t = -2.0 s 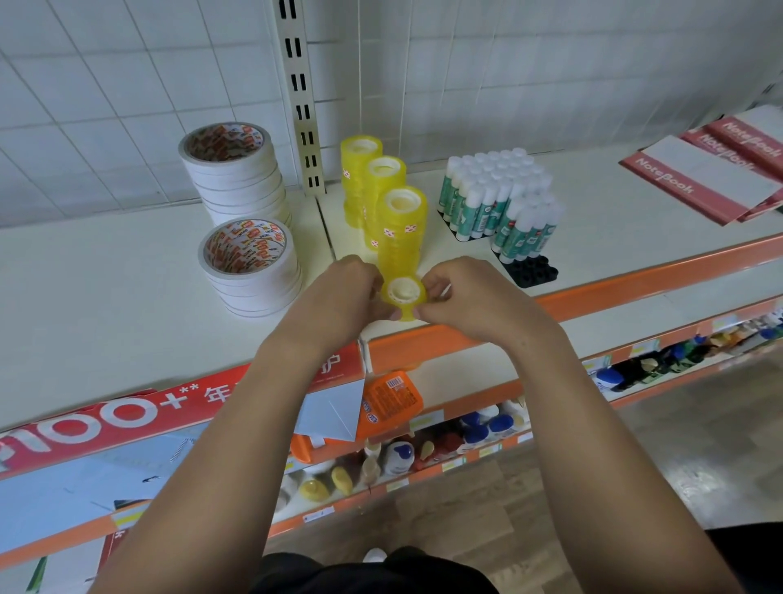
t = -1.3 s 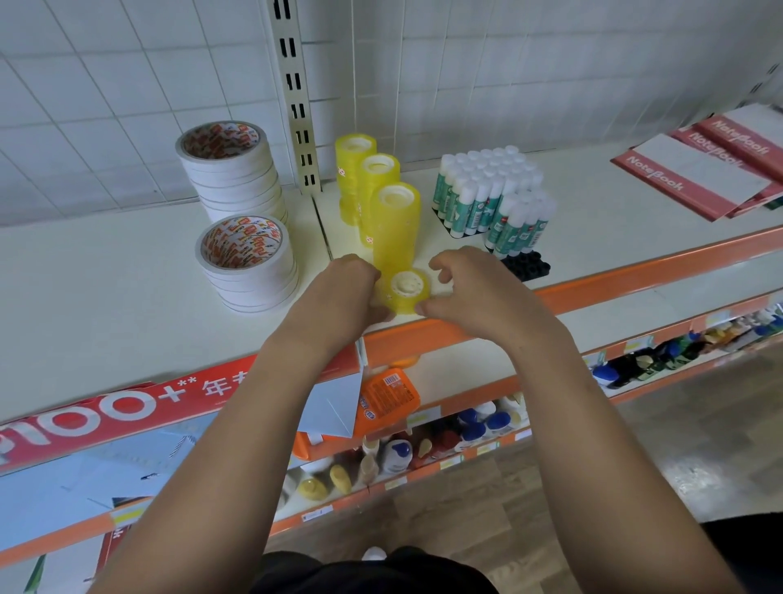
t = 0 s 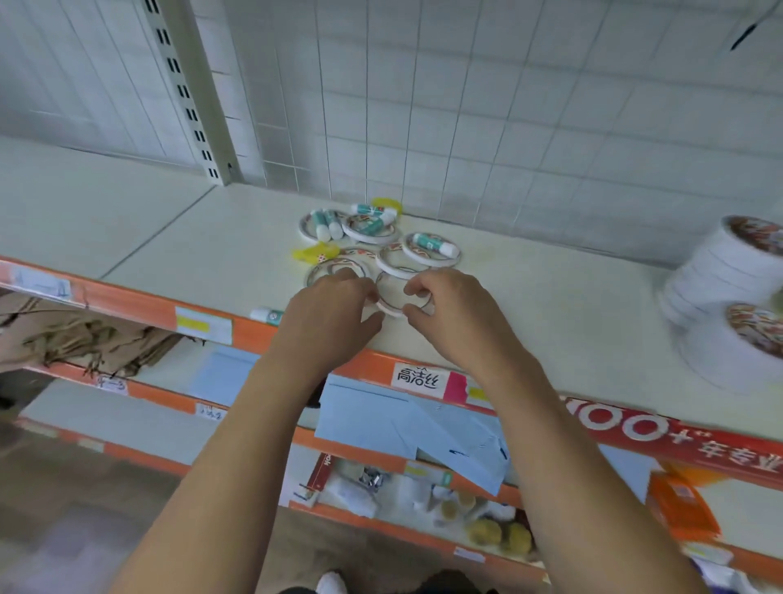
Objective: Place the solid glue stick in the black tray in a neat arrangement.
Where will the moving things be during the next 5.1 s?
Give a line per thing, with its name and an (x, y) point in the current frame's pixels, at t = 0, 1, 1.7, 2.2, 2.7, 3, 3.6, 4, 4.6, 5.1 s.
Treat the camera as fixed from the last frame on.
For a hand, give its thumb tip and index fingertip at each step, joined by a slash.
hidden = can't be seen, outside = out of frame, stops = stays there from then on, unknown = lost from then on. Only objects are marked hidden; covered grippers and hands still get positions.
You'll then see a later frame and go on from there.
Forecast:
green and white glue stick: (434, 245) (423, 236) (496, 245) outside outside outside outside outside outside outside
green and white glue stick: (379, 222) hidden (461, 235) outside outside outside outside outside outside outside
left hand: (381, 310)/(375, 295) (383, 220)/(384, 212) (453, 246)/(470, 233) (746, 399)/(772, 388) outside outside outside outside outside outside
right hand: (407, 305)/(406, 285) (437, 244)/(432, 239) (505, 261)/(502, 245) outside outside outside outside outside outside outside

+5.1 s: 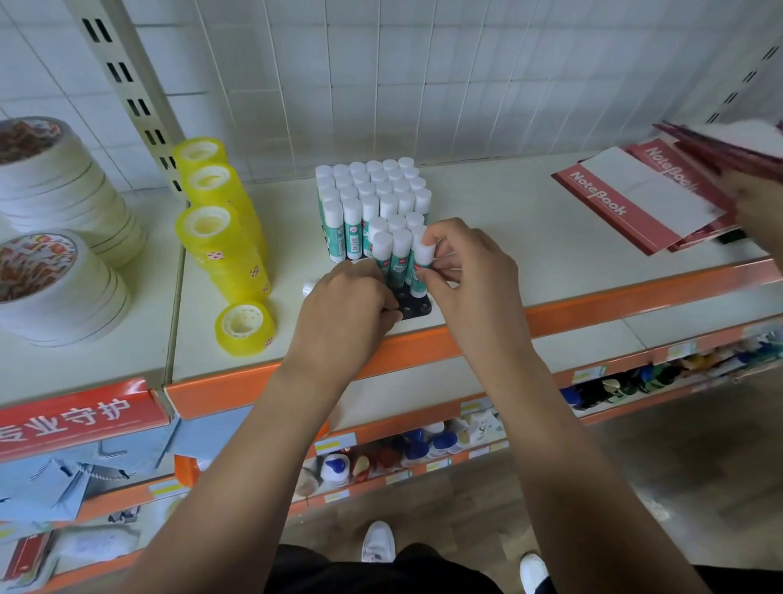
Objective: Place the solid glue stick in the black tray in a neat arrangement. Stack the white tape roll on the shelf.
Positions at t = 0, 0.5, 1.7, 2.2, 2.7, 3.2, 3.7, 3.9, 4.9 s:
green and white glue stick: (311, 289) hidden (398, 267) (405, 280) (407, 262) hidden hidden hidden hidden
left hand: (396, 304)/(397, 294) (363, 308)/(372, 290) (399, 278)/(406, 256) (401, 265)/(399, 257) (410, 263)/(417, 236) outside outside outside outside
right hand: (425, 272)/(427, 245) (418, 270)/(429, 226) (420, 308)/(416, 319) (426, 309)/(423, 327) (405, 307)/(408, 314) (63, 372)/(49, 340) outside outside outside

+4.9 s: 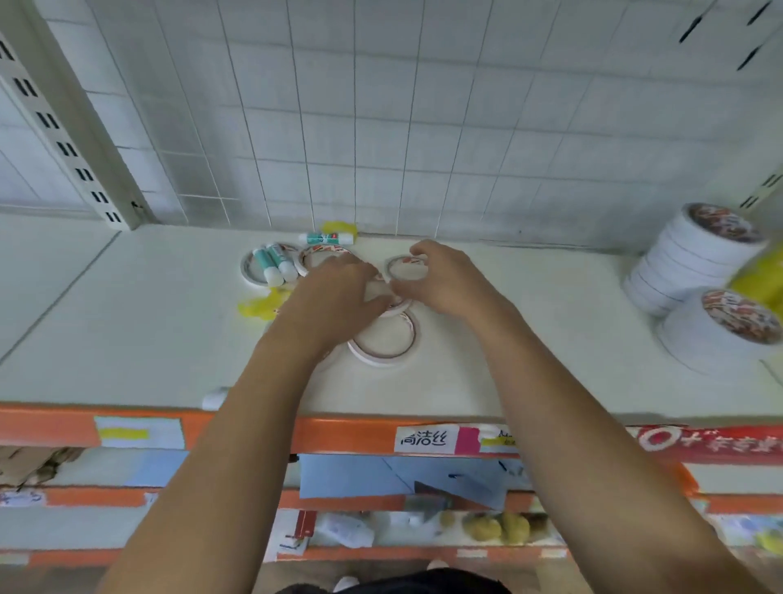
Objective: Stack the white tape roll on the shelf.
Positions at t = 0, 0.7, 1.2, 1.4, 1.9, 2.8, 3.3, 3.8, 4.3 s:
white tape roll: (409, 271) (470, 310) (485, 313) (535, 306) (726, 304) (749, 316) (739, 315) (734, 316) (721, 311)
white tape roll: (388, 298) (414, 308) (433, 295) (475, 294) (658, 293) (753, 302) (742, 305) (737, 305) (725, 301)
left hand: (389, 295)/(376, 281) (435, 312)/(414, 309) (453, 316)/(433, 277) (499, 314)/(472, 276) (710, 318)/(658, 273) outside/(744, 278) outside/(719, 301) (757, 352)/(705, 304) (728, 355)/(689, 313)
right hand: (388, 285)/(411, 253) (443, 326)/(476, 283) (461, 327)/(492, 282) (510, 321)/(546, 273) (705, 320)/(754, 287) (774, 355)/(767, 337) (775, 359)/(756, 329) (768, 363)/(753, 331) (745, 362)/(747, 323)

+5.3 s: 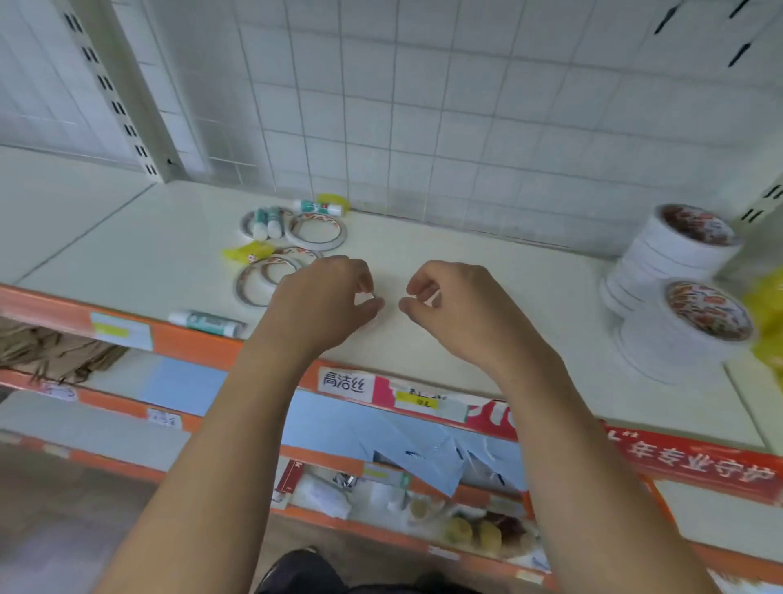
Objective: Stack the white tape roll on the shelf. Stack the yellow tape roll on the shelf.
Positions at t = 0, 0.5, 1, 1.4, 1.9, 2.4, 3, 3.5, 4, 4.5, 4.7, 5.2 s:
yellow tape roll: (237, 255) (237, 254) (237, 254) (251, 254) (288, 248) (491, 298) (728, 397) outside outside outside outside outside
yellow tape roll: (258, 250) (258, 250) (252, 248) (273, 245) (325, 252) (567, 319) outside outside outside outside outside outside
left hand: (383, 297)/(370, 288) (241, 263)/(242, 260) (210, 246)/(222, 239) (240, 255)/(249, 243) (282, 251)/(284, 229) (497, 311)/(502, 284) (771, 423)/(755, 381) outside outside outside outside outside
right hand: (402, 298)/(410, 291) (276, 275)/(284, 267) (231, 258)/(251, 238) (252, 254)/(264, 227) (301, 259)/(320, 241) (541, 322)/(571, 312) outside outside outside outside outside outside

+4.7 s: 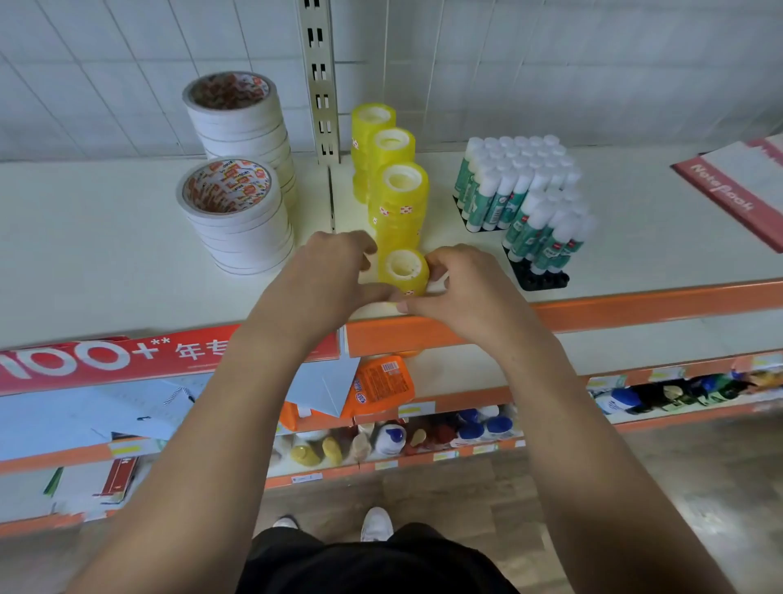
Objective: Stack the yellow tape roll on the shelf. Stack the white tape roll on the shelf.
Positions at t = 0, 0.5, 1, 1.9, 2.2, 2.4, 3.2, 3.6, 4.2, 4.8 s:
white tape roll: outside outside outside outside outside outside outside outside outside (205, 172)
white tape roll: outside outside outside outside outside outside outside outside outside (96, 155)
left hand: (406, 296)/(375, 253) (405, 289)/(379, 278) (400, 285)/(379, 276) (144, 311)/(152, 301) outside outside outside outside outside (89, 168)/(82, 110)
right hand: (394, 303)/(417, 277) (397, 302)/(419, 288) (395, 302)/(420, 287) (155, 300)/(163, 286) outside outside outside outside outside (148, 197)/(218, 152)

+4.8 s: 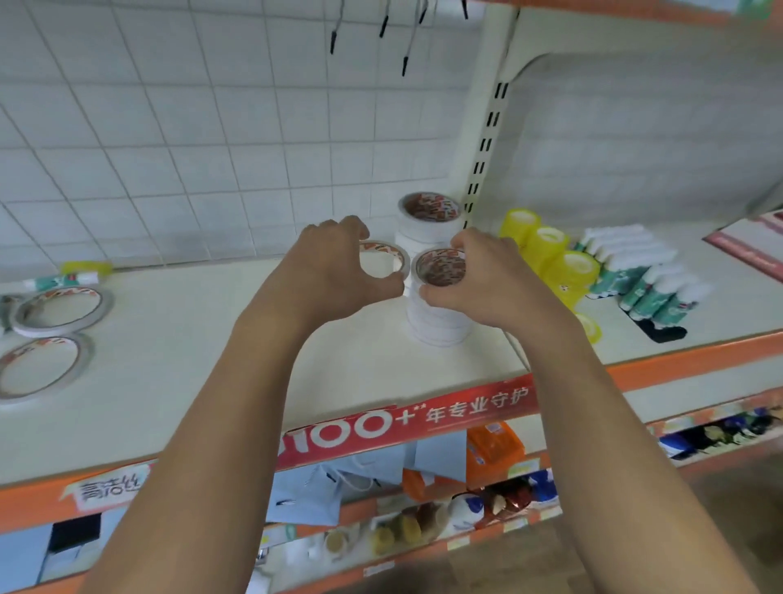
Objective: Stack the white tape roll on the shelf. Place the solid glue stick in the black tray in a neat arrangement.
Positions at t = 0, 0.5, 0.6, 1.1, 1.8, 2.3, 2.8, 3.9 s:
white tape roll: (440, 268) (454, 276) stops
white tape roll: (380, 261) (453, 258) (459, 261) stops
left hand: (408, 273)/(368, 230) (486, 272)/(438, 239) (492, 279)/(444, 250) (460, 306)/(426, 286) (434, 318)/(409, 292) (196, 351)/(187, 345) outside outside
right hand: (419, 290)/(453, 253) (452, 310)/(478, 273) (455, 312)/(474, 287) (454, 314)/(480, 298) (455, 339)/(491, 326) (198, 368)/(217, 352) outside outside

